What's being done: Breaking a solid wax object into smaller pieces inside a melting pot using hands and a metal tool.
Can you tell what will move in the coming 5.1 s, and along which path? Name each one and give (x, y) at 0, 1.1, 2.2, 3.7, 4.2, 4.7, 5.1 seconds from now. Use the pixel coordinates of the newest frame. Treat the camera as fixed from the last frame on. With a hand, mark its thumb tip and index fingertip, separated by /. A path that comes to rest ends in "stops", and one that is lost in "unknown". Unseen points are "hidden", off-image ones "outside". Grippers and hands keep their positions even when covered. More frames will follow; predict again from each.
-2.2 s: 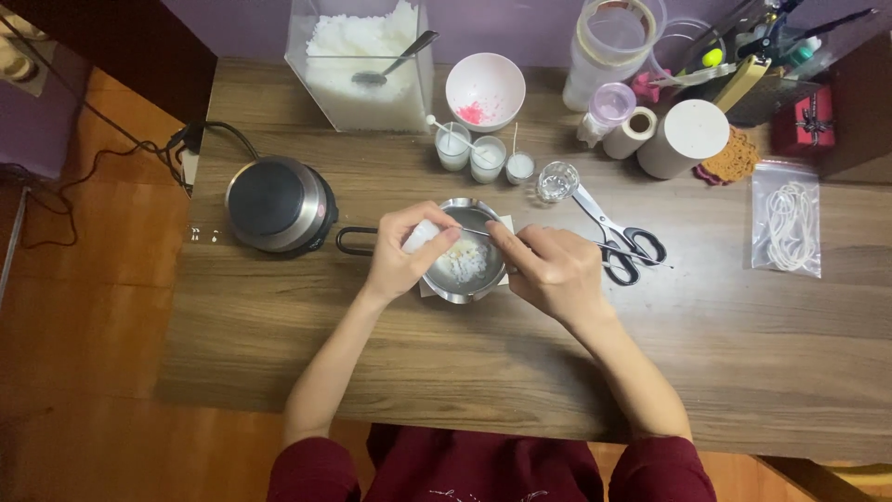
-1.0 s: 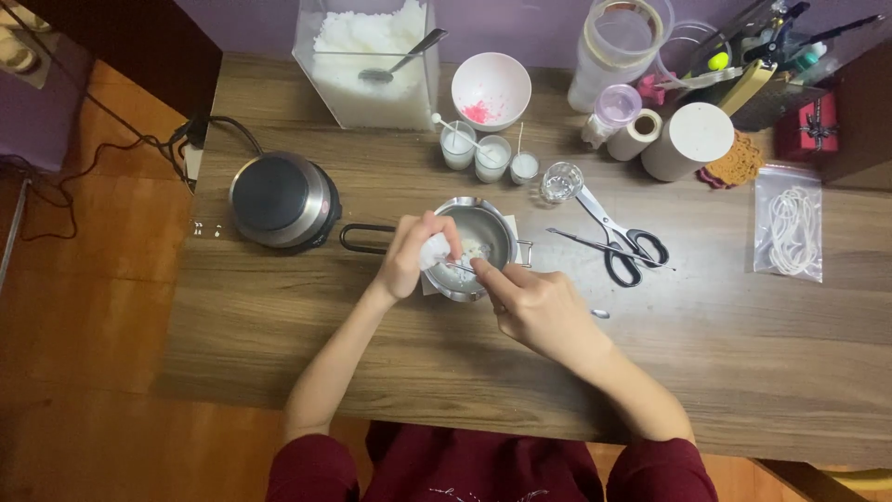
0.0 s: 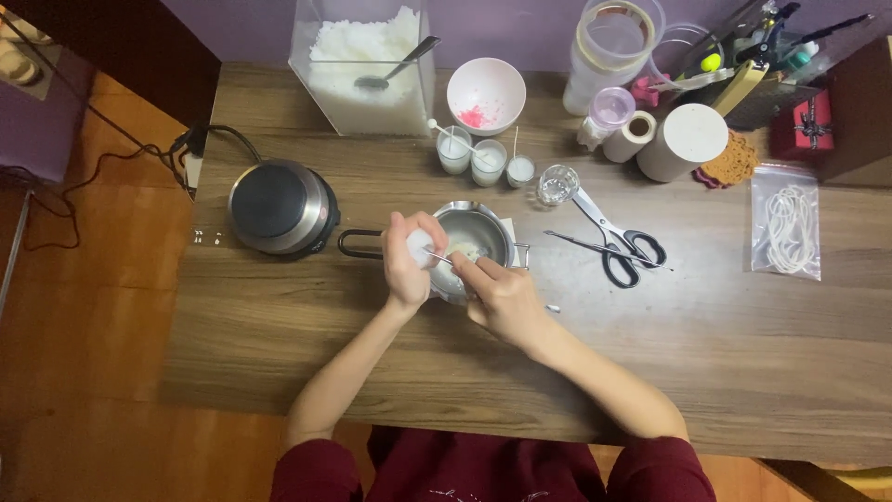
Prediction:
small white wax candle: (420, 247) (426, 242) (448, 253) (435, 256) (432, 242) (431, 241) (421, 239)
long thin metal spatula: (491, 280) (537, 243) (559, 254) (517, 297) (503, 280) (504, 277) (492, 272)
left hand: (396, 210)/(443, 250) (470, 238)/(466, 235) (479, 260)/(475, 260) (427, 220)/(454, 268) (408, 212)/(452, 248) (404, 209)/(453, 241) (390, 206)/(438, 235)
right hand: (479, 281)/(453, 266) (538, 236)/(499, 223) (544, 251)/(514, 235) (496, 300)/(469, 273) (484, 282)/(463, 268) (492, 283)/(463, 264) (461, 264)/(445, 256)

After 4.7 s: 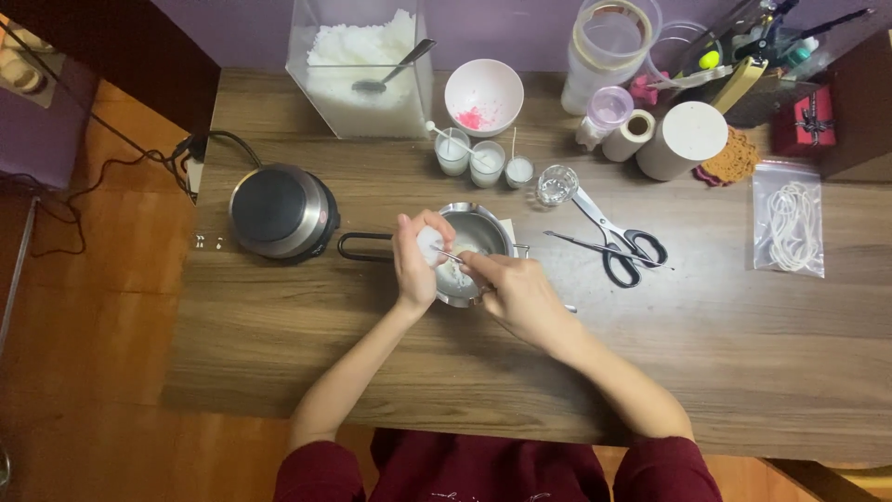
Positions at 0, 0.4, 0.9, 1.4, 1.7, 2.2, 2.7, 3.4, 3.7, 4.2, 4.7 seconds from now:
small white wax candle: (429, 244) (420, 242) (431, 248) (445, 258) (434, 254) (436, 258) (444, 265) (428, 248) (422, 243) (429, 243) (432, 250)
long thin metal spatula: (503, 279) (491, 274) (527, 271) (531, 285) (529, 288) (530, 290) (531, 295) (499, 278) (491, 274) (520, 266) (526, 277)
left hand: (402, 212)/(452, 243) (389, 209)/(437, 238) (417, 211)/(454, 254) (437, 219)/(467, 269) (417, 213)/(459, 263) (424, 216)/(458, 270) (434, 224)/(461, 281) (403, 211)/(450, 252) (393, 207)/(439, 242) (414, 203)/(451, 248) (421, 210)/(455, 262)
right hand: (491, 286)/(462, 267) (460, 267)/(444, 259) (496, 276)/(488, 275) (499, 289)/(493, 291) (504, 292)/(488, 286) (500, 296)/(492, 296) (500, 299)/(488, 297) (477, 285)/(461, 273) (469, 270)/(457, 272) (498, 269)/(484, 269) (498, 288)/(491, 284)

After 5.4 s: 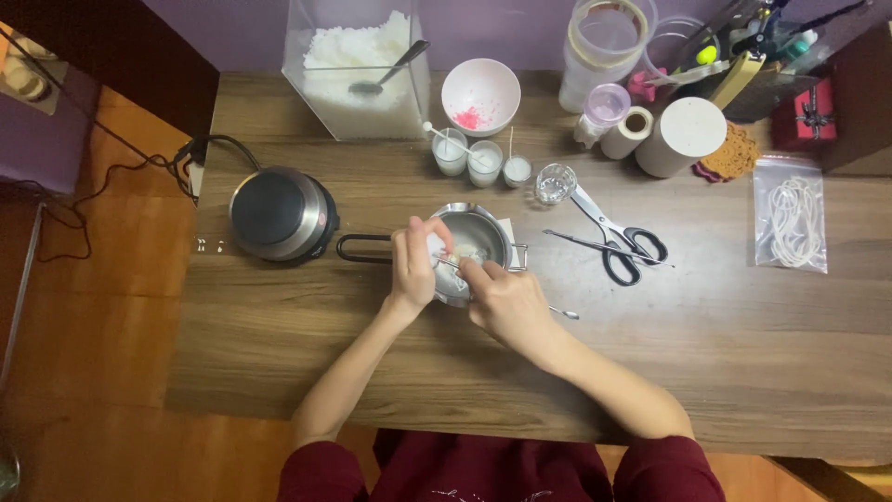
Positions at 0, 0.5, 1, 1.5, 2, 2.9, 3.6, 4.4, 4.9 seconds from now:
small white wax candle: (435, 247) (418, 242) (411, 244) (412, 243) (418, 234) (427, 245) (432, 252) (438, 257) (447, 249)
long thin metal spatula: (506, 287) (487, 274) (480, 275) (477, 274) (503, 258) (545, 248) (550, 264) (535, 286) (512, 304)
left hand: (411, 217)/(451, 256) (386, 213)/(439, 244) (377, 217)/(429, 243) (377, 214)/(425, 240) (403, 200)/(442, 229) (457, 246)/(462, 242) (444, 221)/(464, 232) (437, 225)/(461, 265) (431, 223)/(457, 247)
right hand: (483, 294)/(465, 274) (464, 275)/(456, 275) (451, 267)/(448, 272) (447, 265)/(440, 265) (482, 264)/(465, 253) (514, 242)/(503, 240) (528, 265)/(508, 253) (510, 294)/(479, 266) (493, 295)/(476, 264)

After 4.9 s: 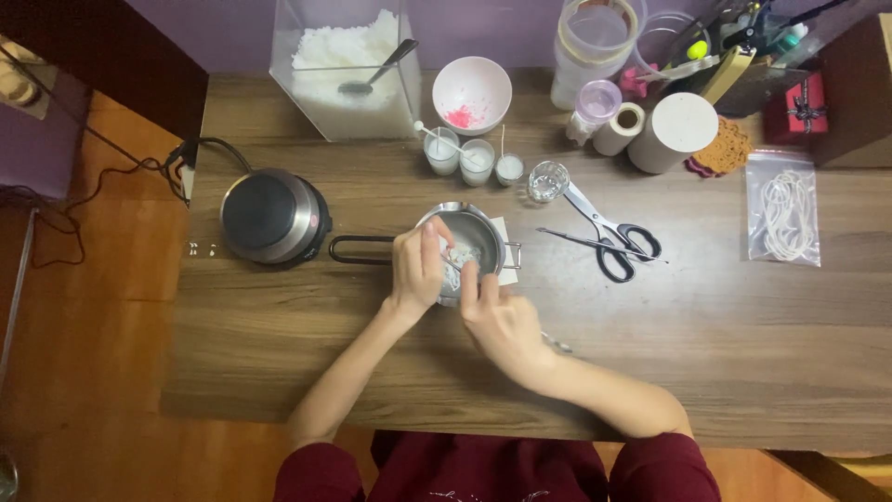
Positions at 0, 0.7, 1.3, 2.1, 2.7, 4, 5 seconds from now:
small white wax candle: (440, 248) (417, 241) (434, 261) (430, 255) (433, 248) (435, 224) (430, 221)
long thin metal spatula: (506, 303) (517, 307) (516, 300) (512, 287) (514, 292) (517, 272) (492, 275)
left hand: (424, 223)/(450, 247) (406, 210)/(442, 240) (434, 226)/(460, 268) (427, 220)/(457, 261) (469, 247)/(457, 247) (453, 237)/(441, 217) (441, 229)/(422, 234)
right hand: (487, 294)/(470, 263) (501, 304)/(478, 271) (500, 305)/(474, 269) (493, 298)/(466, 263) (498, 293)/(466, 257) (479, 255)/(471, 253) (458, 253)/(446, 241)

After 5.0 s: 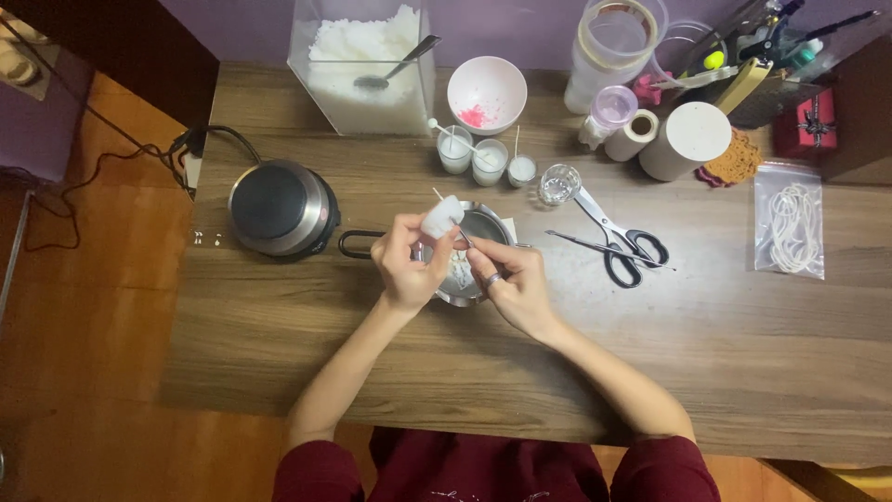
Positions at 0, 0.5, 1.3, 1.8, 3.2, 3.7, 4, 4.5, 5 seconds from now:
small white wax candle: (442, 218) (446, 218) (464, 244) (462, 246) (452, 245) (445, 249) stops
long thin metal spatula: (502, 275) (533, 261) (535, 257) (510, 263) (546, 278) (536, 287) (534, 288) (519, 290) (536, 287)
left hand: (453, 226)/(434, 230) (457, 230)/(439, 224) (458, 260)/(463, 237) (461, 263)/(462, 249) (451, 242)/(486, 248) (445, 216)/(471, 253) (445, 217)/(471, 261) (426, 220)/(463, 257) (438, 211)/(463, 257)
right hand: (469, 251)/(457, 238) (514, 260)/(493, 246) (469, 269)/(475, 229) (467, 265)/(470, 253) (514, 284)/(493, 266) (507, 290)/(480, 261) (505, 286)/(477, 260) (500, 294)/(468, 260) (511, 291)/(477, 264)

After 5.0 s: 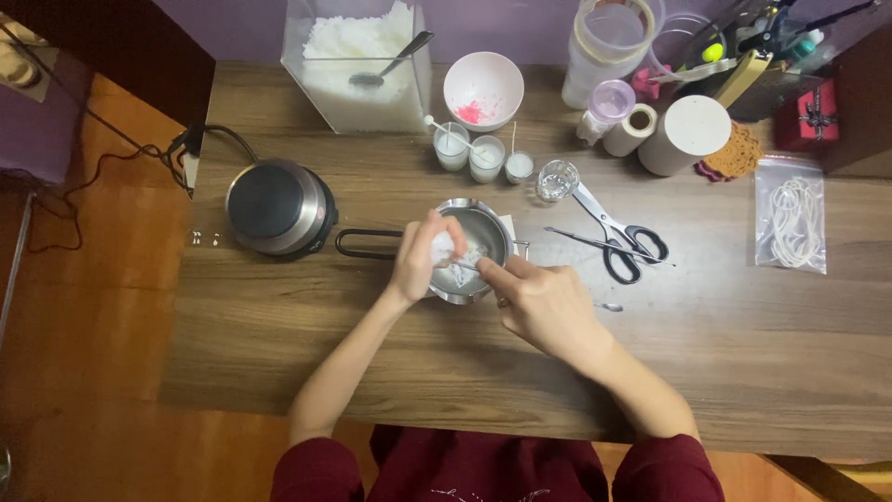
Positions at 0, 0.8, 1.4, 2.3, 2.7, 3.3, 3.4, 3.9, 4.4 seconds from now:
small white wax candle: (440, 247) (452, 244) (433, 234) (425, 239) (431, 247) (428, 245) (426, 241) (425, 224) (437, 231)
long thin metal spatula: (535, 284) (534, 285) (531, 277) (512, 285) (512, 296) (502, 285) (498, 280) (502, 248) (531, 258)
left hand: (436, 209)/(461, 255) (444, 217)/(469, 244) (421, 223)/(448, 212) (403, 205)/(438, 239) (405, 221)/(442, 249) (391, 219)/(429, 238) (389, 212)/(422, 233) (399, 188)/(427, 214) (425, 192)/(451, 232)
right hand: (511, 289)/(475, 262) (517, 289)/(479, 258) (502, 276)/(487, 269) (488, 285)/(464, 261) (492, 299)/(463, 266) (482, 284)/(455, 255) (482, 279)/(451, 252) (475, 247)/(463, 244) (511, 257)/(475, 237)

